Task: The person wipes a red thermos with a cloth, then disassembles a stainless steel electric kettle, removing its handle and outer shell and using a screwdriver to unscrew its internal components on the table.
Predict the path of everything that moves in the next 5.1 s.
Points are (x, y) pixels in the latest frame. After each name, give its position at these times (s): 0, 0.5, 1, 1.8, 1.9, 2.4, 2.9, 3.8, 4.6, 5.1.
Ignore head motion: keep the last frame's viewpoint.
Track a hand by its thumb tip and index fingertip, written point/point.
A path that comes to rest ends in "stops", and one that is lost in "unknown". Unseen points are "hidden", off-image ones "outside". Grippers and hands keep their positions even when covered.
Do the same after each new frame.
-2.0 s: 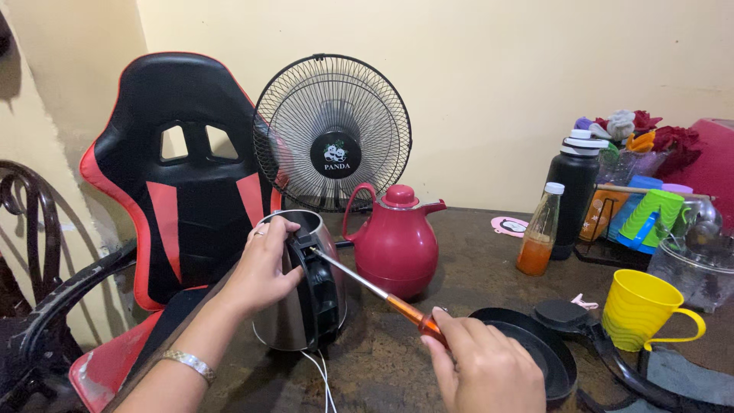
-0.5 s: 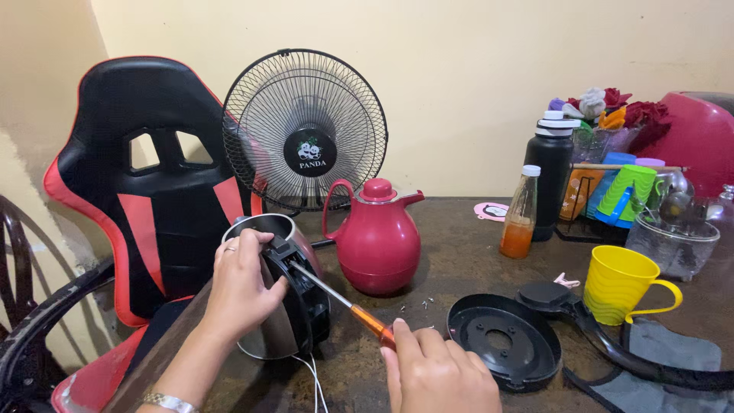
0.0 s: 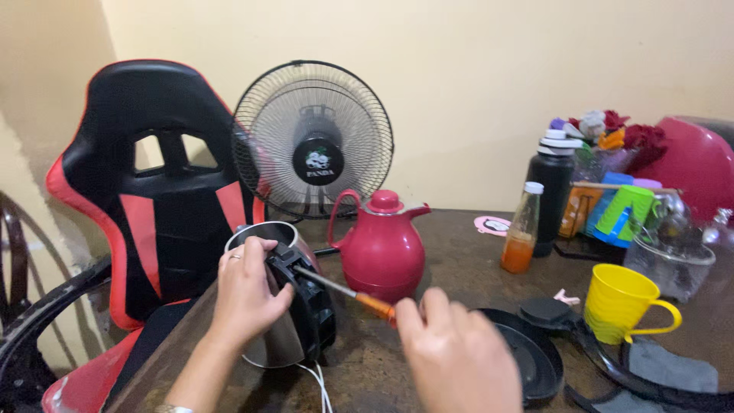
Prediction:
orange-handled screwdriver: (388, 311) (362, 281) (360, 296) (352, 261) (356, 264) (384, 258) (375, 248) (355, 269) stops
stainless steel electric kettle: (281, 297) (263, 296) (259, 298) (263, 292) (266, 290) (266, 286) (273, 288) (266, 288) (272, 281) (270, 280)
left hand: (290, 284)/(270, 245) (278, 285)/(257, 243) (271, 288)/(253, 243) (276, 258)/(257, 238) (279, 258)/(262, 233) (274, 261)/(261, 230) (280, 262)/(269, 231) (274, 266)/(250, 237) (285, 277)/(261, 230) (285, 275)/(252, 221)
right hand: (412, 326)/(416, 313) (420, 307)/(402, 266) (435, 339)/(426, 309) (422, 293)/(415, 262) (424, 290)/(419, 253) (452, 255)/(468, 208) (445, 266)/(445, 226) (417, 304)/(425, 259) (431, 305)/(438, 261) (421, 301)/(427, 252)

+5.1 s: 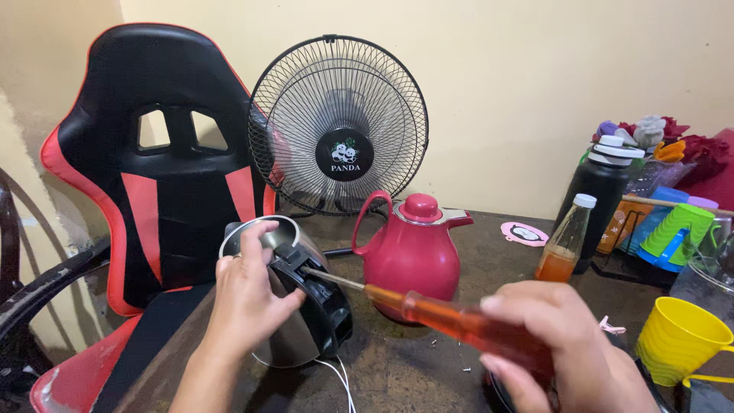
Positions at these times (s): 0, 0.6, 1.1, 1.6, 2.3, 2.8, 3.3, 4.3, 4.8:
left hand: (305, 289)/(270, 225) (301, 289)/(284, 234) (303, 286)/(275, 231) (305, 282)/(273, 230) (307, 282)/(273, 229) (305, 287)/(272, 243) (301, 280)/(274, 230) (303, 287)/(303, 243) (305, 287)/(305, 246)
right hand: (487, 354)/(506, 295) (477, 339)/(493, 269) (485, 337)/(509, 259) (481, 351)/(516, 259) (479, 362)/(503, 278) (488, 337)/(518, 281) (487, 353)/(474, 299) (484, 330)/(497, 248) (485, 322)/(501, 258)

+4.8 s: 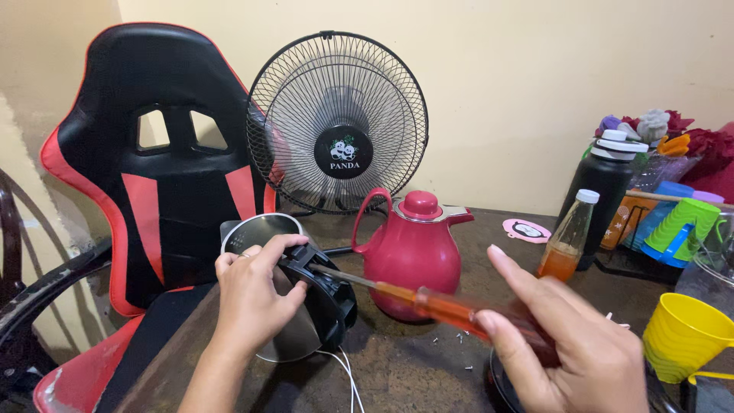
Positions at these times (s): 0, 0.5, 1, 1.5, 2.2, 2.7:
orange-handled screwdriver: (421, 301) (406, 302) (407, 303) (410, 301) (413, 301) (425, 361)
left hand: (304, 286)/(303, 244) (299, 284)/(296, 242) (298, 285)/(295, 242) (298, 284)/(296, 243) (298, 283)/(295, 239) (292, 277)/(279, 232)
right hand: (486, 320)/(501, 254) (480, 360)/(494, 262) (477, 353)/(497, 244) (479, 347)/(498, 245) (482, 342)/(494, 252) (467, 405)/(465, 369)

